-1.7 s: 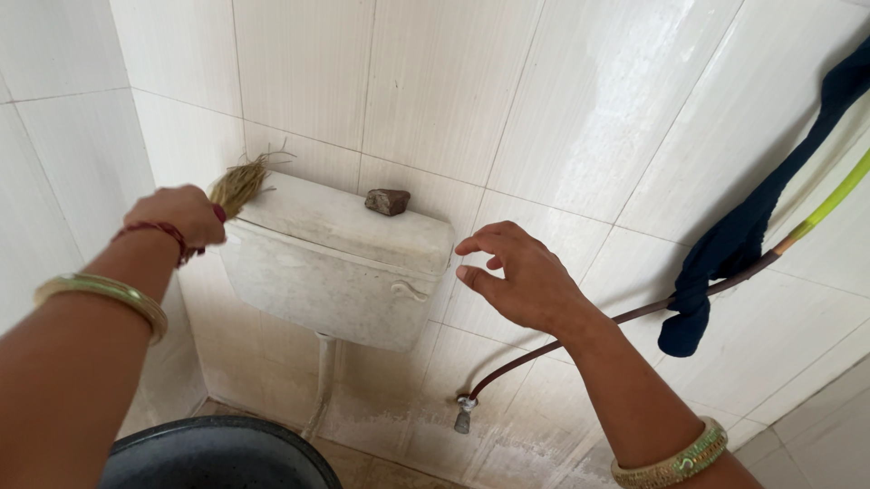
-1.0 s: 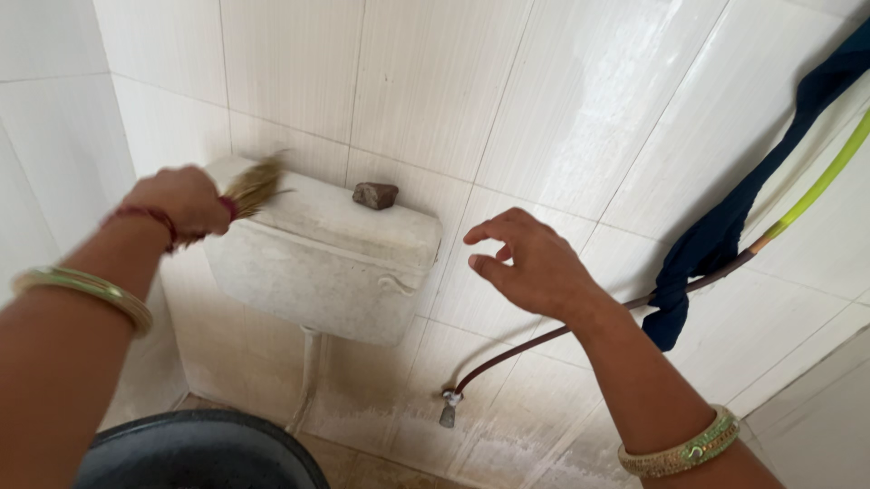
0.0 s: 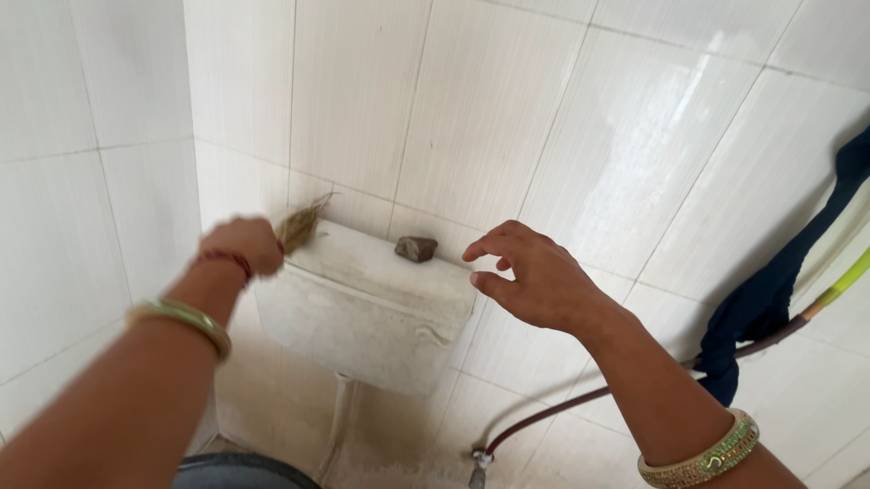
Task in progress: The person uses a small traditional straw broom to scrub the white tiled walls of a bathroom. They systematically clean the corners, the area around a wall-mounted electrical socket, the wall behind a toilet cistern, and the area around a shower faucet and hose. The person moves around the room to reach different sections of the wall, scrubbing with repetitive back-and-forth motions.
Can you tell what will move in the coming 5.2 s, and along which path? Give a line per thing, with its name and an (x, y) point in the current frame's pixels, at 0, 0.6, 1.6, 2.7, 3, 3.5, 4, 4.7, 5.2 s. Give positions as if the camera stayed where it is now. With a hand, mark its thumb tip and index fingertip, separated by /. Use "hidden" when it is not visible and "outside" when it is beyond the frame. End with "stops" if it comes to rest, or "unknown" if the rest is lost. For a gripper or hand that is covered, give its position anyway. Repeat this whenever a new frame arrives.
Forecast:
small straw broom tied with maroon cloth: (288, 238) (291, 236) (291, 230) (316, 241) (271, 221) (264, 220) (280, 218) (300, 245) (264, 239)
left hand: (269, 253)/(260, 244) (279, 238)/(260, 234) (285, 239)/(268, 241) (284, 236)/(289, 216) (262, 226)/(251, 220) (256, 243)/(252, 245) (257, 223)/(258, 208) (271, 249)/(280, 240) (246, 239)/(232, 247)
right hand: (475, 280)/(470, 264) (476, 278)/(472, 261) (494, 284)/(493, 271) (488, 277)/(488, 270) (488, 285)/(487, 276) (490, 288)/(494, 281) (487, 286)/(487, 278) (484, 278)/(487, 273) (482, 272)/(486, 267)

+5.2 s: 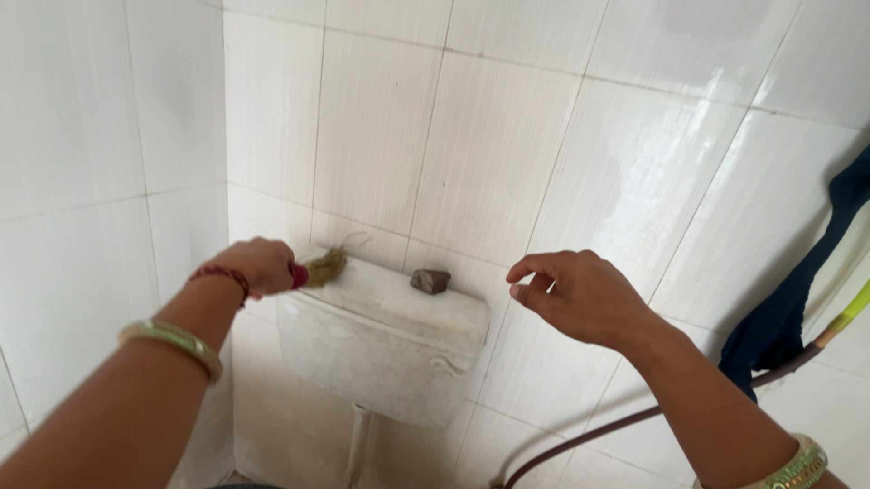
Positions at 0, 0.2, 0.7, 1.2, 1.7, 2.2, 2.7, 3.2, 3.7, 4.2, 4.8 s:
small straw broom tied with maroon cloth: (307, 274) (319, 275) (481, 146) (541, 217) (539, 294) (490, 296) (492, 308) (586, 369) (540, 315) (569, 336) (558, 341)
left hand: (291, 275)/(279, 283) (288, 270)/(304, 264) (444, 175)/(435, 143) (521, 241)/(523, 209) (508, 240)/(498, 213) (461, 255)/(450, 232) (469, 261)/(457, 237) (469, 284)/(460, 262) (491, 294)/(482, 269) (490, 311)/(485, 285) (496, 315)/(491, 286)
right hand: (511, 292)/(515, 287) (513, 285)/(514, 283) (517, 209)/(510, 213) (569, 245)/(570, 229) (560, 313)/(566, 328) (509, 320)/(506, 312) (506, 342)/(506, 332) (590, 339)/(595, 330) (563, 340)/(560, 335) (600, 343)/(604, 339) (575, 352)/(575, 355)

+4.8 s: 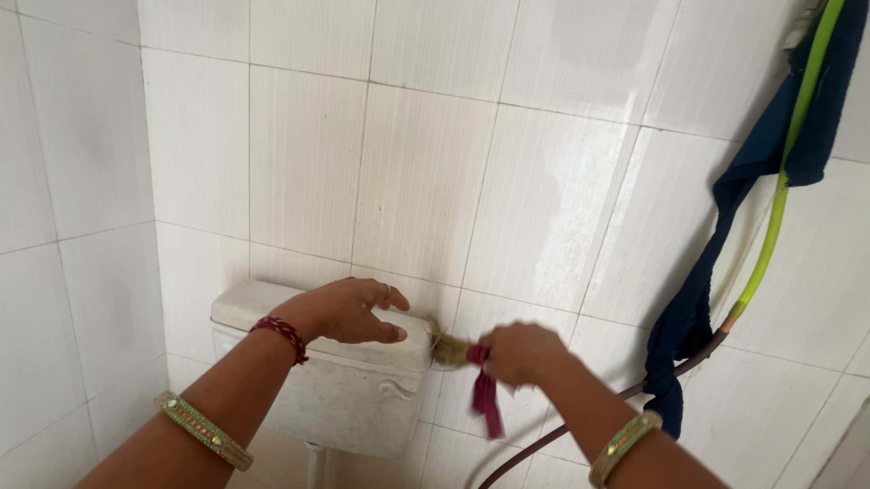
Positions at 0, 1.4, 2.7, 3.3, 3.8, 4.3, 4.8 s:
small straw broom tied with maroon cloth: (469, 353) (464, 421) (458, 446) (476, 404) (448, 437) (400, 419) (403, 404)
left hand: (400, 336)/(399, 307) (386, 395)/(387, 363) (379, 421)/(379, 390) (378, 430)/(380, 397) (375, 438)/(376, 403) (374, 426)/(373, 394) (362, 422)/(361, 392)
right hand: (485, 363)/(487, 365) (482, 428)/(488, 431) (476, 461)/(468, 447) (481, 432)/(487, 415) (463, 450)/(459, 446) (435, 437)/(421, 417) (435, 420)/(428, 406)

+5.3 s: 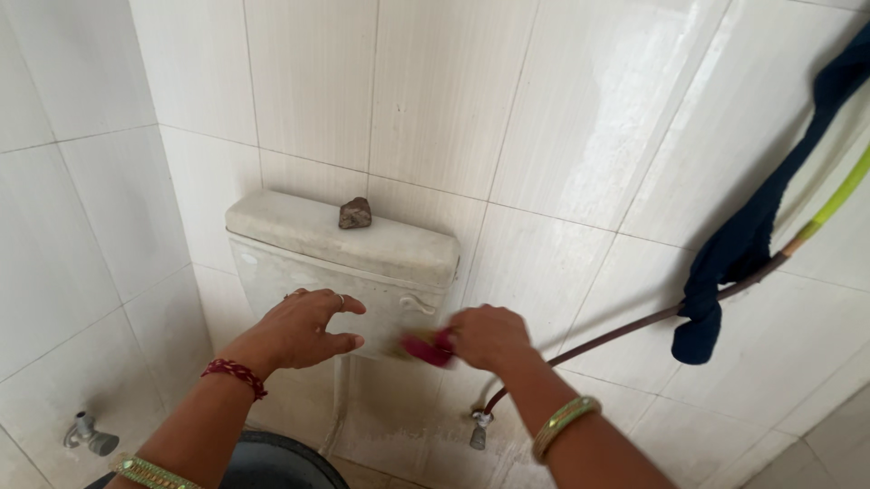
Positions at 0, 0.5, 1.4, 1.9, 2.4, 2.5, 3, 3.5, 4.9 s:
small straw broom tied with maroon cloth: (435, 344) (600, 306) (715, 259) outside hidden hidden outside outside (865, 482)
left hand: (356, 343)/(356, 313) (436, 331)/(435, 301) (600, 316)/(606, 278) outside unknown
right hand: (452, 339)/(454, 337) (628, 314)/(622, 309) (774, 300)/(762, 263) outside unknown

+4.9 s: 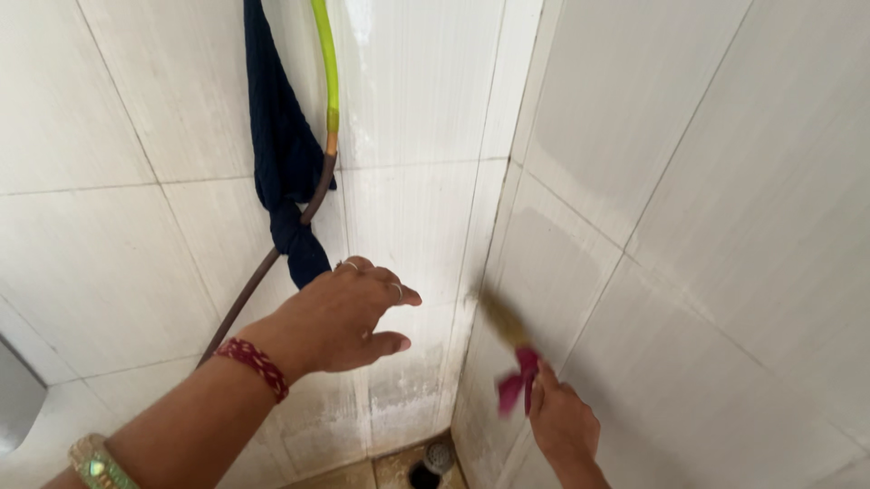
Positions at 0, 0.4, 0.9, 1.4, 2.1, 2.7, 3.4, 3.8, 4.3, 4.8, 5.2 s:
small straw broom tied with maroon cloth: (519, 345) (506, 378) (509, 410) (513, 194) (634, 282) (680, 306) (838, 332) (639, 392) (729, 382) (806, 436) (834, 454)
left hand: (401, 349)/(417, 304) (385, 369)/(402, 321) (381, 413)/(400, 363) (488, 278)/(456, 264) (577, 327)/(588, 282) (694, 334)/(687, 331) (853, 438)/(783, 367) (681, 413)/(666, 404) (804, 458)/(791, 442) (831, 472)/(841, 478) outside
right hand: (536, 385)/(542, 365) (521, 396)/(523, 375) (526, 397)/(526, 384) (542, 274)/(541, 249) outside outside outside outside outside outside outside

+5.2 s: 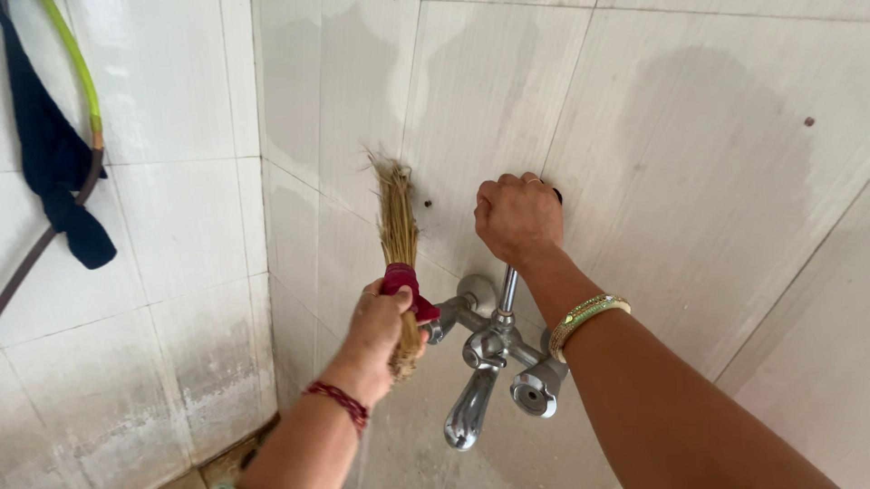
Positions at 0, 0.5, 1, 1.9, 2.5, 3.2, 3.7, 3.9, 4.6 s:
small straw broom tied with maroon cloth: (400, 262) (434, 251) (469, 205) (477, 156) (487, 116) (347, 263) (346, 166) (352, 85) (524, 173)
left hand: (409, 289)/(411, 287) (438, 292)/(429, 273) (461, 282)/(448, 223) (468, 217)/(450, 166) (495, 172)/(466, 132) (346, 269)/(339, 287) (307, 170)/(320, 182) (329, 118)/(349, 121) (401, 198)/(350, 137)
right hand: (484, 201)/(489, 209) (491, 195)/(490, 186) (495, 193)/(512, 166) (521, 208)/(529, 160) (530, 209)/(527, 178) (491, 196)/(489, 189) (457, 170)/(459, 163) (416, 92)/(409, 103) (549, 195)/(531, 179)

